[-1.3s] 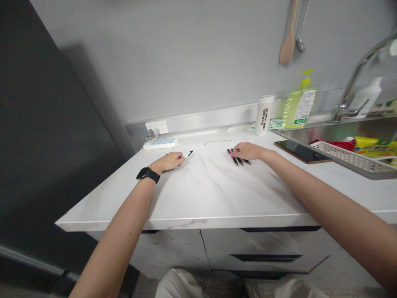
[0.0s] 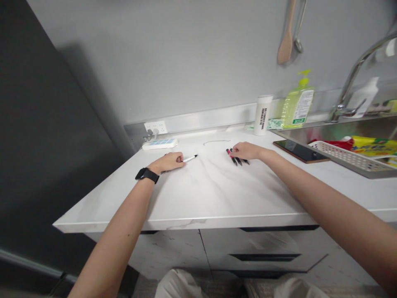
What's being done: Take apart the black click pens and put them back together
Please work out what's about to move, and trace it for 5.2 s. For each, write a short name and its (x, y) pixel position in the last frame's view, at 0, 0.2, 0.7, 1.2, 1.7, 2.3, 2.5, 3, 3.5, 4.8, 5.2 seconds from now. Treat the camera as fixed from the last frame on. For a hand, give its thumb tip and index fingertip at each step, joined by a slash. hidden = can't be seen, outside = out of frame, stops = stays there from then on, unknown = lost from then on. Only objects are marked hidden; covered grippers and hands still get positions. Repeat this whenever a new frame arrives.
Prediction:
white pen barrel with black clicker: (191, 158) (192, 159) (210, 147) (211, 147) (211, 149) (211, 157) (211, 156) (214, 155) stops
black pen grip section: hidden hidden (197, 152) (199, 151) (200, 151) (201, 155) (201, 155) (201, 157) (201, 160) (205, 158) (204, 159)
left hand: (184, 165)/(181, 163) (185, 164)/(182, 165) (200, 154)/(199, 154) (204, 156)/(202, 152) (202, 155)/(200, 151) (203, 158)/(200, 156) (201, 157)/(201, 158) (203, 158)/(203, 160) (204, 163)/(201, 161) stops
right hand: (230, 155)/(236, 159) (230, 155)/(236, 159) (217, 149)/(218, 140) (213, 141)/(216, 147) (215, 145)/(215, 147) (213, 161)/(210, 162) (212, 159)/(210, 163) (215, 156)/(211, 157) (216, 159)/(211, 159) (216, 160)/(214, 159) (216, 158)/(215, 162)

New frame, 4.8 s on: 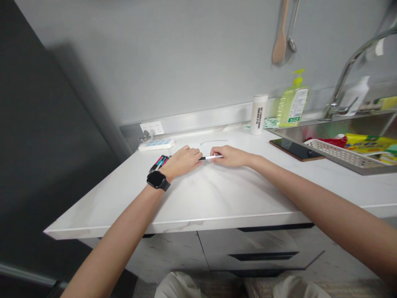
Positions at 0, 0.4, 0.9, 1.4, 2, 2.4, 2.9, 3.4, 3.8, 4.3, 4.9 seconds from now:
black pen grip section: (202, 159) (201, 160) (203, 160) (203, 159) (204, 160) (202, 160) (201, 164) (203, 164) (202, 163) (202, 165) (195, 164)
left hand: (204, 163)/(199, 161) (203, 164)/(199, 160) (203, 162)/(201, 165) (202, 159)/(202, 164) (201, 160)/(201, 165) (204, 163)/(205, 161) (206, 167)/(207, 164) (202, 164)/(207, 166) (206, 165)/(207, 166) (202, 162)/(208, 165) (197, 165)/(200, 167)

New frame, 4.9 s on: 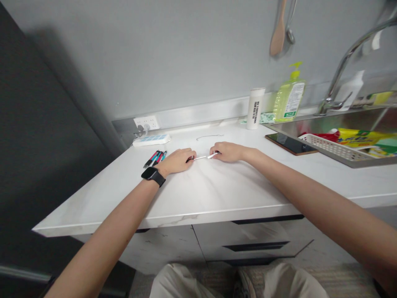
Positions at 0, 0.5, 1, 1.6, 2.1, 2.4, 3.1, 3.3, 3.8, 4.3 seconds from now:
thin white ink refill: (200, 157) (201, 158) (201, 157) (201, 157) (202, 157) (203, 157) (204, 149) (206, 147) (211, 147) (203, 147)
right hand: (214, 156)/(211, 158) (218, 152)/(211, 154) (219, 148)/(212, 149) (215, 155)/(213, 156) (212, 155)/(209, 152) (210, 156)/(206, 158) (210, 146)/(209, 148) (212, 144)/(211, 145) (210, 137)/(214, 140) (203, 142)/(205, 145)

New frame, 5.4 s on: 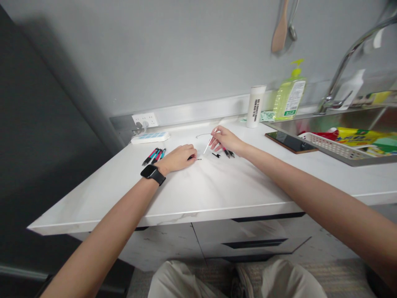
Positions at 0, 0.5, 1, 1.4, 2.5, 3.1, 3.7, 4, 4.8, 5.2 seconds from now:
thin white ink refill: (208, 144) (206, 154) (203, 158) (204, 157) (204, 157) hidden hidden hidden hidden hidden
left hand: (196, 158)/(195, 160) (202, 159)/(209, 154) (202, 161)/(206, 160) (200, 161)/(202, 160) (192, 159)/(194, 158) (195, 160)/(196, 159) (197, 159)/(198, 158) stops
right hand: (209, 134)/(213, 134) (206, 142)/(208, 138) (211, 149)/(206, 151) (212, 151)/(208, 154) (210, 158)/(204, 161) (206, 160)/(200, 163) (210, 150)/(204, 153) (208, 152)/(201, 149) stops

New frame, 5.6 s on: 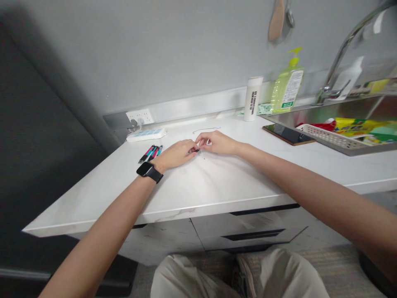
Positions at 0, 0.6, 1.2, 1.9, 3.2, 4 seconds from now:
white pen barrel with black clicker: (212, 150) (212, 150) (212, 150) (210, 147) (206, 143) (205, 142)
black pen grip section: (193, 151) (194, 150) (187, 140) (187, 152) (184, 159) (184, 159)
left hand: (196, 154)/(196, 153) (195, 154)/(196, 153) (186, 142)/(190, 137) (189, 153)/(190, 151) (188, 148)/(188, 151) (193, 146)/(195, 146)
right hand: (203, 147)/(196, 146) (203, 146)/(195, 145) (210, 139)/(202, 139) (210, 149)/(206, 146) (207, 146)/(207, 147) (201, 145)/(202, 148)

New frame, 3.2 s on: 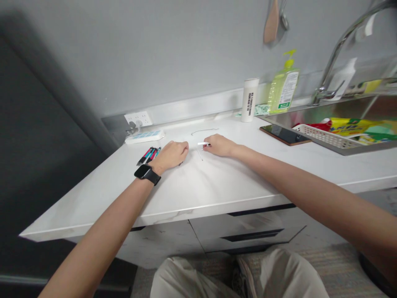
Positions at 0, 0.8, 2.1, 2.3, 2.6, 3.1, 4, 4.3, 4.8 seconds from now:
left hand: (186, 149)/(187, 153) (191, 147)/(193, 148) (189, 151)/(193, 153) (190, 149)/(192, 151) (192, 149)/(192, 150) (193, 148)/(192, 150) (193, 144)/(192, 144) (193, 144)/(193, 143) (192, 144)/(195, 142)
right hand: (205, 148)/(205, 148) (199, 146)/(201, 150) (201, 149)/(202, 151) (201, 149)/(202, 152) (201, 150)/(201, 152) (201, 150)/(202, 152) (197, 147)/(196, 148) (199, 147)/(196, 148) (200, 146)/(197, 149)

